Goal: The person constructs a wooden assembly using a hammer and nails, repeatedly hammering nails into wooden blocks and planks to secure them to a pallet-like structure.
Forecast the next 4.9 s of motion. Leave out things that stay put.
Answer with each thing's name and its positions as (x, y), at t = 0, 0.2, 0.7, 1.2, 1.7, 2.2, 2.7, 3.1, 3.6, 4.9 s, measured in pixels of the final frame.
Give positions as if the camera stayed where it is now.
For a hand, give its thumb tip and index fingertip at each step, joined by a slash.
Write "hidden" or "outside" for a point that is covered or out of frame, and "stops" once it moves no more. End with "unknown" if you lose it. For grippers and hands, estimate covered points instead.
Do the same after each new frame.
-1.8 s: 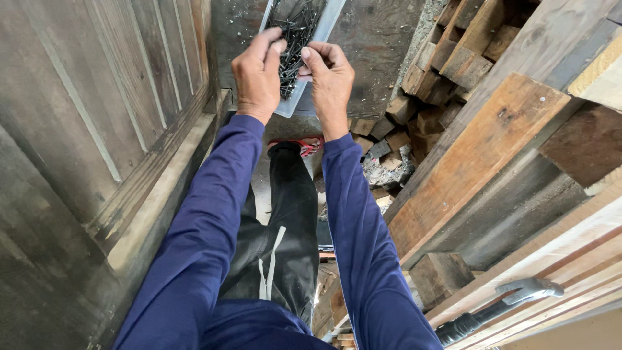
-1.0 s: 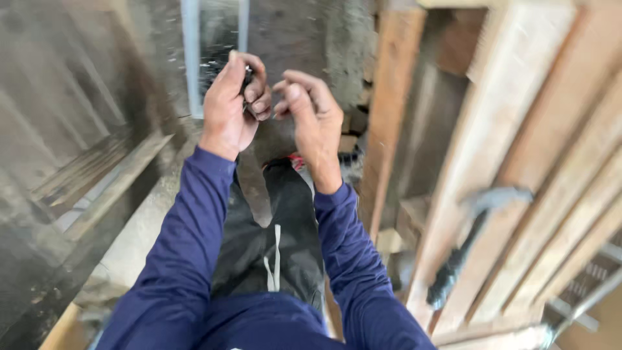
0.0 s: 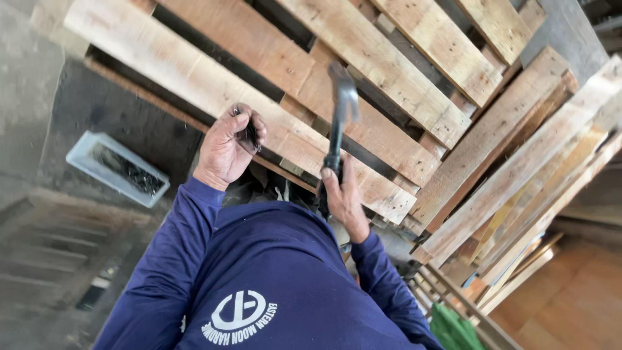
claw hammer with black grip: (336, 134) (349, 141) (353, 100) (355, 91) (357, 86) (357, 86) (402, 69) (493, 49) (521, 112) (357, 59)
handful of dark nails: (249, 133) (262, 111) outside outside outside outside (348, 12) outside outside outside
left hand: (243, 117)/(247, 114) (264, 91)/(264, 97) outside outside outside outside (359, 19)/(356, 15) outside outside outside
right hand: (326, 168)/(329, 161) (334, 162)/(333, 163) (330, 133)/(327, 139) (331, 127)/(330, 130) (335, 120)/(331, 131) (333, 120)/(330, 130) (355, 113)/(353, 110) (403, 106)/(396, 94) (457, 119)/(453, 100) (342, 92)/(337, 101)

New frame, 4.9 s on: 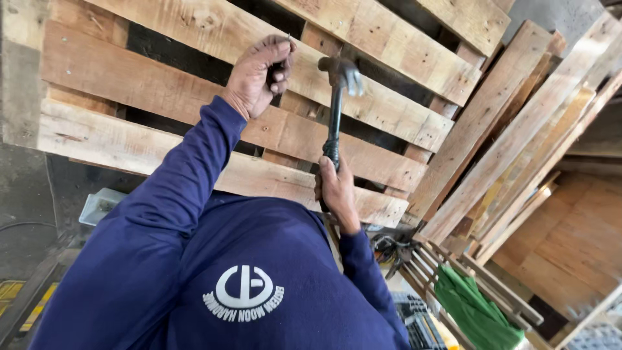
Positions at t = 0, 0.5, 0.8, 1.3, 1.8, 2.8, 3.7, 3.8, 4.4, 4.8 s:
claw hammer with black grip: (334, 121) (328, 126) (331, 127) (322, 126) (335, 132) (321, 141) (324, 154) (323, 155) (324, 160) (330, 162)
handful of dark nails: (276, 71) (272, 60) (281, 63) (286, 71) (268, 60) (246, 71) (274, 93) stops
left hand: (284, 45)/(285, 50) (286, 57)/(286, 57) (297, 65)/(294, 60) (301, 72)/(300, 64) (272, 53)/(271, 50) (255, 61)/(249, 60) (292, 92)/(292, 91) (291, 92)/(291, 90) (276, 83)/(279, 90) (285, 92)/(284, 87)
right hand: (325, 156)/(323, 159) (319, 160)/(317, 162) (317, 165)/(314, 168) (320, 168)/(319, 170) (336, 159)/(331, 160) (331, 176)/(329, 179) (314, 188)/(318, 184) (313, 188)/(316, 186) (317, 191)/(316, 193) (323, 200)/(320, 200)

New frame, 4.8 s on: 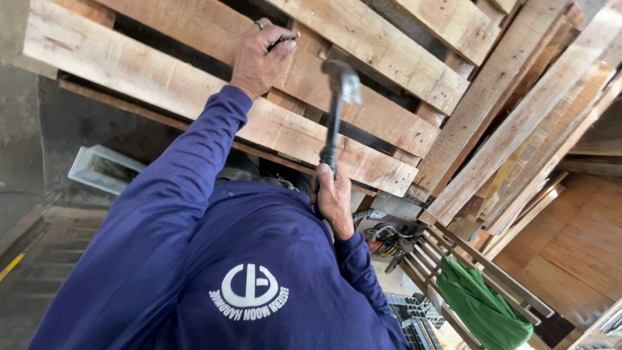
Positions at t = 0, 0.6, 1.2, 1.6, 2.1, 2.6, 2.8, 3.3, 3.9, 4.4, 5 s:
claw hammer with black grip: (333, 128) (350, 120) (327, 120) (354, 159) (352, 142) (328, 138) (364, 138) (504, 267) (567, 315) (477, 291) (315, 178)
handful of dark nails: (279, 42) (287, 52) (254, 16) (251, 15) (247, 14) (291, 71) (291, 76) (274, 57) (243, 46) (246, 46) (262, 112)
left hand: (293, 44)/(293, 40) (299, 51)/(299, 44) (260, 7)/(261, 6) (253, 12)/outside (254, 10)/(253, 4) (305, 72)/(302, 66) (304, 76)/(303, 69) (276, 52)/(281, 36) (247, 42)/(252, 37) (243, 44)/(249, 36) (262, 93)/(274, 88)
right hand: (322, 167)/(319, 169) (326, 156)/(325, 156) (329, 150)/(325, 161) (334, 162)/(331, 154) (327, 152)/(324, 158) (318, 174)/(321, 174) (330, 187)/(327, 179) (463, 279)/(430, 227) (404, 216)/(387, 187) (416, 272)/(418, 225) (298, 210)/(299, 208)

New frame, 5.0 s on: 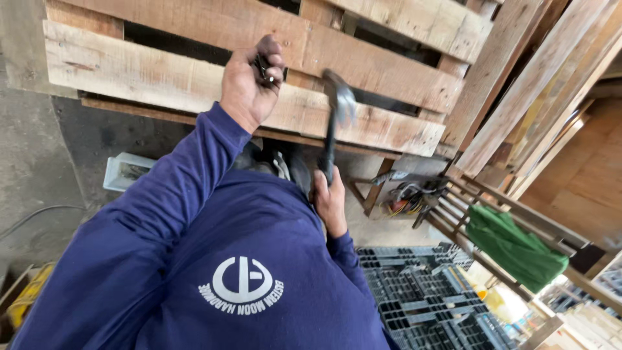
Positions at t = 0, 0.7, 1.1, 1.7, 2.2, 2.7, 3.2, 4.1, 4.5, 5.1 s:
claw hammer with black grip: (331, 133) (346, 165) (334, 168) (358, 137) (475, 111) (556, 85) (546, 82) (501, 118) stops
handful of dark nails: (262, 70) (278, 152) (280, 168) (338, 129) (435, 91) (491, 118) (520, 109) (295, 170) (187, 188) hidden
left hand: (259, 48)/(270, 40) (273, 135)/(274, 133) (284, 152)/(281, 153) (352, 108)/(346, 125) (442, 71)/(446, 72) (498, 104)/(499, 105) (532, 98)/(529, 100) (290, 167)/(291, 161) (182, 189)/(168, 192) (305, 134)/(292, 127)
right hand: (321, 170)/(321, 169) (337, 207)/(338, 210) (328, 202)/(331, 206) (344, 167)/(344, 169) (463, 130)/(461, 127) (541, 116)/(541, 113) (539, 112)/(539, 107) (300, 184)/(287, 174) (184, 199)/(174, 192) (335, 142)/(333, 128)

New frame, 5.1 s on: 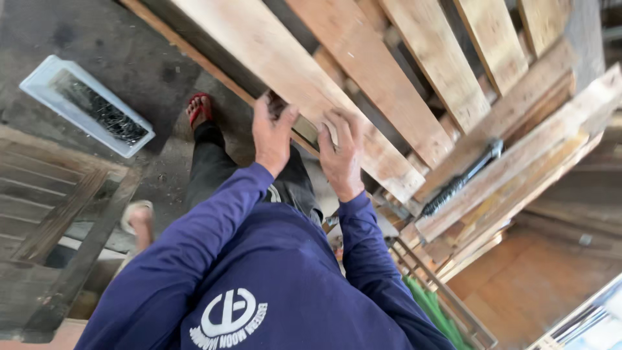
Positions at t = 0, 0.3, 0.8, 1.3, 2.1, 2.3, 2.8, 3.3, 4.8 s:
wooden pallet: (408, 58) (405, 39) (516, 38) (537, 23) (528, 9) (499, 24) (396, 75) (381, 67) (342, 112)
left hand: (289, 105)/(279, 91) (304, 84)/(295, 73) (615, 155)/(575, 148) (466, 65)/outside (429, 84)/(434, 23) (396, 144)/(396, 93) (367, 196)/(352, 163) (220, 94)/(165, 34) (318, 194)/(340, 166)
right hand: (318, 128)/(324, 111) (352, 155)/(366, 113) outside outside outside outside outside (373, 108)/(433, 52) (300, 198)/(344, 165)

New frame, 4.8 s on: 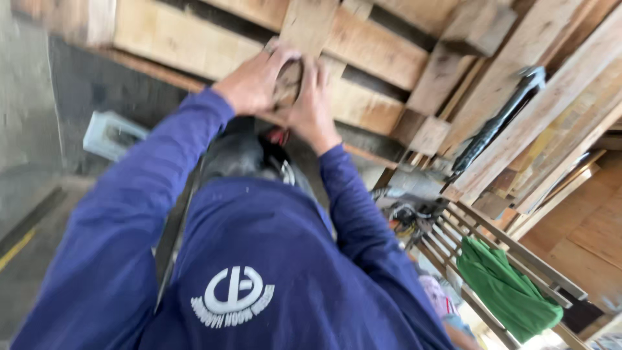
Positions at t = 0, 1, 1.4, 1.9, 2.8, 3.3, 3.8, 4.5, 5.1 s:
claw hammer with black grip: (496, 121) (496, 121) (525, 133) (455, 85) outside outside outside outside outside
wooden pallet: (316, 19) outside outside stops
left hand: (291, 98)/(301, 53) (406, 155)/(438, 133) (440, 179)/(455, 163) outside outside outside outside outside outside
right hand: (274, 109)/(307, 52) (418, 150)/(435, 133) (498, 160)/(527, 157) (439, 125)/(440, 121) outside outside/(381, 1) outside outside outside/(383, 2)

